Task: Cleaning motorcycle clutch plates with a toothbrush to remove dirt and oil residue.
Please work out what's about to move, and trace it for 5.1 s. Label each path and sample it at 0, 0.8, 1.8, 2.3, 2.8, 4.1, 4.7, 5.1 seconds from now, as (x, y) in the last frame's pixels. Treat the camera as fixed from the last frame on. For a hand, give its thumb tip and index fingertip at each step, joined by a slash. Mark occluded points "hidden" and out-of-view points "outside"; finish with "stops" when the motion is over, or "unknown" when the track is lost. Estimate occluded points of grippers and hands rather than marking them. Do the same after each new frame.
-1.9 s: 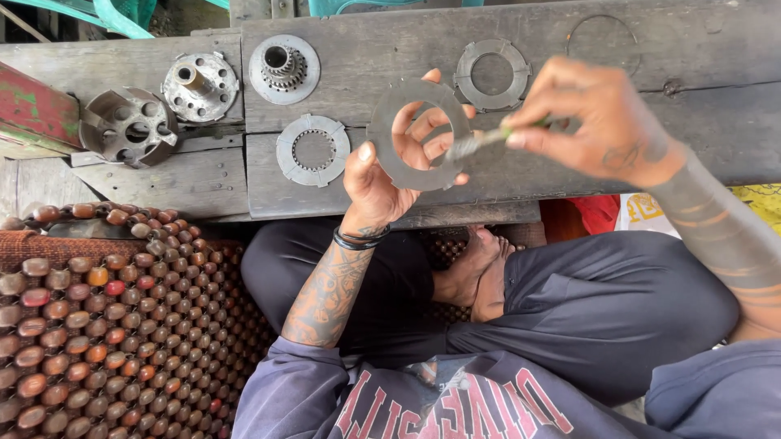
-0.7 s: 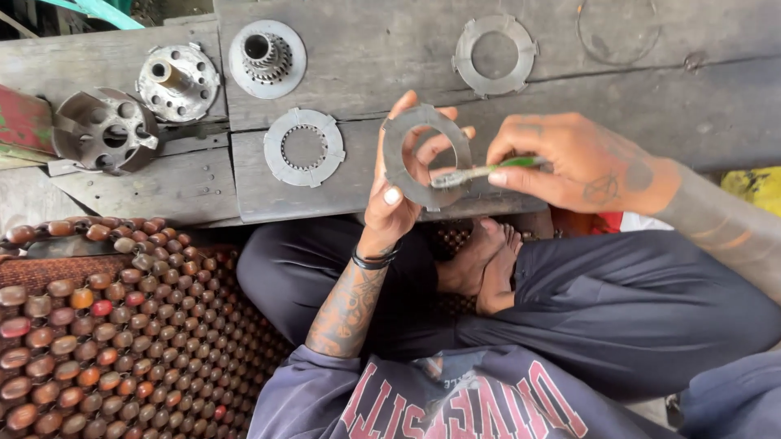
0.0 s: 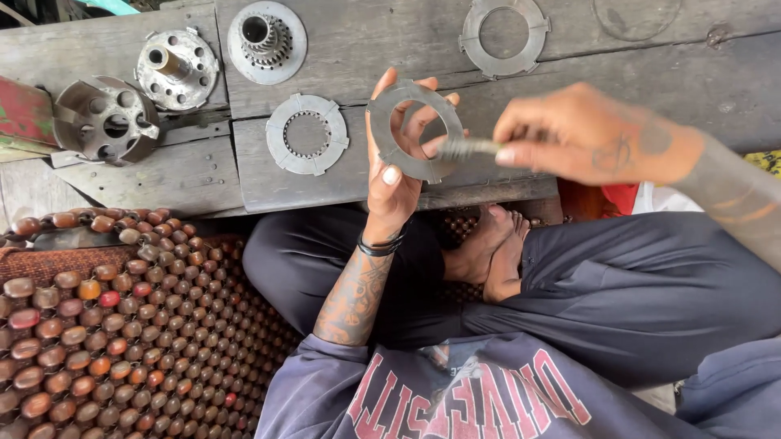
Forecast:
grey tabbed clutch friction plate: (416, 130) (411, 126) (408, 132) (417, 136) (428, 141) (447, 161) (452, 174) (453, 175)
green and white toothbrush: (519, 150) (526, 149) (514, 181) (534, 133) (542, 112) (552, 80) (540, 98) (529, 91)
left hand: (403, 170)/(390, 72) (398, 167)/(384, 69) (383, 167)/(387, 70) (379, 162)/(404, 75) (382, 152)/(431, 78) (397, 139)/(481, 137) (409, 139)/(496, 139) (410, 142)/(495, 133)
right hand: (512, 161)/(506, 154) (518, 161)/(512, 151) (508, 193)/(505, 185) (519, 143)/(516, 133) (533, 128)/(524, 120) (535, 105)/(530, 92) (524, 124)/(516, 113) (513, 116)/(508, 102)

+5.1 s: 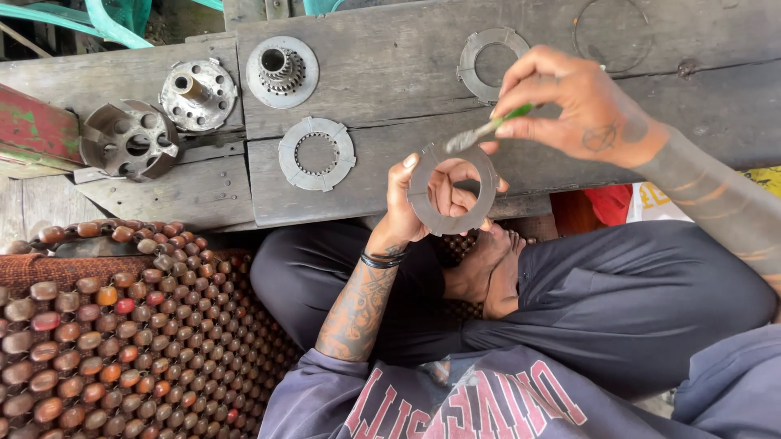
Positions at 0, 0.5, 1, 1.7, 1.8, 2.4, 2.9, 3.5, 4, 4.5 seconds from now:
grey tabbed clutch friction plate: (453, 188) (460, 189) (462, 186) (463, 187) (464, 187) (467, 187) (465, 188) (456, 185) (437, 165) (426, 170)
green and white toothbrush: (521, 110) (512, 117) (516, 114) (523, 110) (521, 128) (504, 140) (501, 157) (508, 145) (513, 143) (526, 136)
left hand: (413, 157)/(491, 149) (419, 159)/(493, 166) (422, 158)/(494, 160) (425, 158)/(497, 153) (425, 157)/(492, 163) (425, 160)/(490, 167) (427, 162)/(489, 157) (414, 159)/(482, 154) (390, 157)/(447, 111) (380, 187)/(422, 107)
right hand: (507, 133)/(502, 120) (497, 141)/(491, 131) (501, 135)/(496, 123) (507, 130)/(501, 120) (504, 152)/(496, 143) (495, 166)/(485, 160) (490, 184)/(475, 178) (500, 177)/(481, 165) (499, 173)/(486, 162) (513, 162)/(502, 152)

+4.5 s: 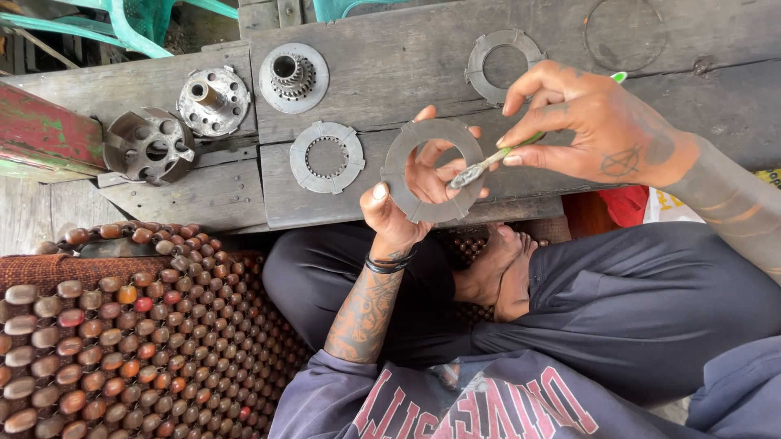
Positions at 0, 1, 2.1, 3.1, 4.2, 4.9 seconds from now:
grey tabbed clutch friction plate: (433, 171) (430, 176) (441, 194) (455, 199) (479, 207) (482, 204)
green and white toothbrush: (535, 135) (555, 135) (560, 125) (564, 118) (551, 130) (533, 146)
left hand: (388, 187)/(430, 108) (379, 185)/(433, 111) (385, 192)/(459, 130) (406, 173)/(480, 170) (442, 176)/(503, 188) (444, 175)/(503, 178)
right hand: (522, 162)/(510, 152) (542, 166)/(528, 156) (544, 159)/(532, 143) (543, 154)/(532, 138) (529, 168)/(520, 154) (518, 180)/(505, 173)

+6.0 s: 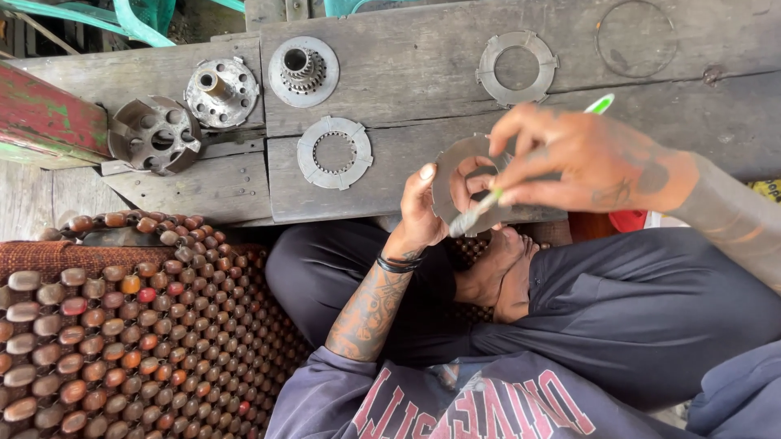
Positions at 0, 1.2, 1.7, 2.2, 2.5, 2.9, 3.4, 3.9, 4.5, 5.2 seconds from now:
grey tabbed clutch friction plate: (472, 185) (424, 163) (437, 166) (446, 175) (448, 179) (464, 195) (483, 215) (486, 213) (487, 199) (453, 171)
green and white toothbrush: (528, 168) (555, 145) (571, 112) (578, 107) (579, 109) (566, 137) (573, 121) (560, 135) (531, 159) (533, 165)
left hand: (430, 166)/(489, 156) (369, 166)/(425, 107) (383, 161)/(449, 111) (397, 162)/(466, 122) (398, 166)/(467, 131) (418, 171)/(494, 148) (443, 194)/(513, 167) (441, 190)/(517, 172) (447, 176)/(504, 157) (405, 162)/(468, 121)
right hand: (517, 201)/(501, 197) (537, 176)/(525, 163) (541, 149)/(535, 133) (552, 135)/(547, 119) (556, 139)/(551, 122) (549, 171)/(539, 156) (552, 154)/(544, 139) (536, 170)/(526, 154) (516, 190)/(504, 182) (521, 197)/(506, 189)

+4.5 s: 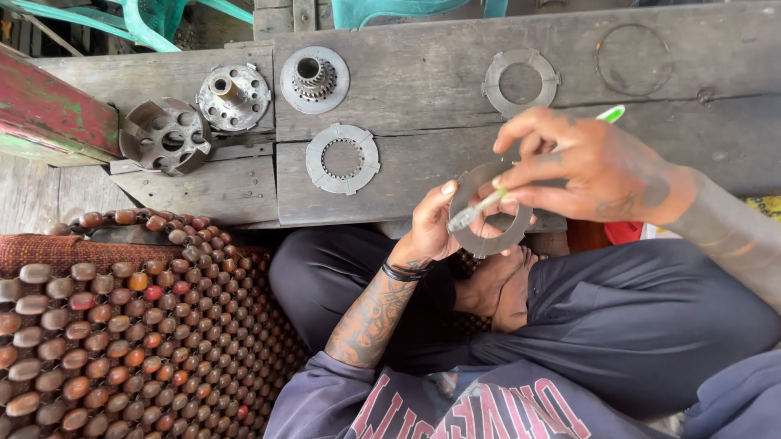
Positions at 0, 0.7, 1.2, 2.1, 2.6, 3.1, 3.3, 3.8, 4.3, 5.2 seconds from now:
grey tabbed clutch friction plate: (491, 209) (458, 180) (436, 180) (449, 195) (464, 205) (485, 216) (484, 214) (487, 202) (482, 191) (449, 178)
green and white toothbrush: (535, 169) (537, 175) (556, 156) (569, 146) (569, 139) (560, 138) (552, 133) (545, 140) (537, 157) (546, 172)
left hand: (451, 186)/(507, 168) (411, 170)/(473, 132) (384, 177)/(442, 124) (399, 179)/(471, 141) (417, 187)/(493, 156) (442, 197)/(507, 166) (443, 192)/(513, 171) (445, 175)/(508, 176) (440, 174)/(494, 166) (403, 175)/(450, 127)
right hand: (520, 199)/(509, 191) (525, 206)/(510, 198) (540, 190)/(526, 178) (545, 179)/(537, 165) (547, 169)/(537, 155) (536, 169)/(528, 152) (527, 165)/(522, 148) (520, 170)/(516, 155) (520, 187)/(508, 179) (534, 200)/(522, 193)

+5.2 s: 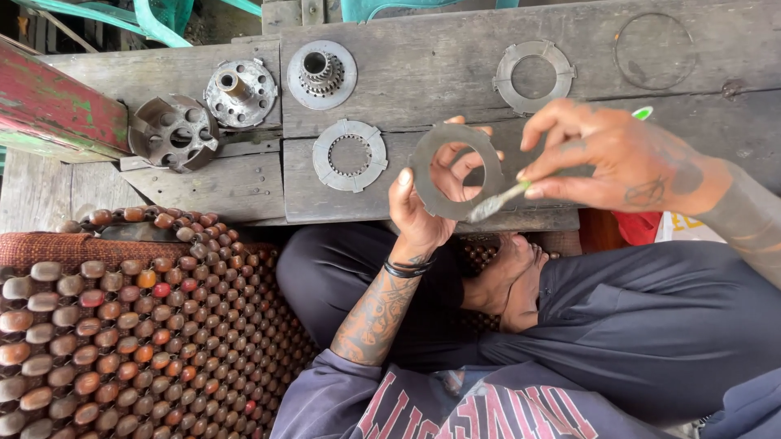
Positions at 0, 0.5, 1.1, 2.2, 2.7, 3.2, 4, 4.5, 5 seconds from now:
grey tabbed clutch friction plate: (456, 172) (434, 172) (435, 179) (482, 214) (492, 221) (501, 220) (465, 179) (436, 174) (430, 173)
green and white toothbrush: (558, 166) (544, 171) (561, 154) (579, 133) (561, 153) (560, 156) (539, 178) (543, 161) (544, 160)
left hand: (409, 169)/(458, 119) (388, 184)/(425, 118) (382, 177)/(440, 119) (435, 193)/(493, 163) (448, 194)/(509, 167) (465, 196)/(521, 173) (418, 168)/(477, 128) (385, 175)/(436, 120) (376, 181)/(425, 118)
right hand: (545, 195)/(532, 188) (531, 203)/(515, 194) (546, 184)/(533, 172) (552, 161)/(543, 148) (543, 184)/(528, 169) (543, 187)/(532, 173) (526, 210)/(511, 205) (528, 190)/(514, 181) (532, 188)/(519, 179)

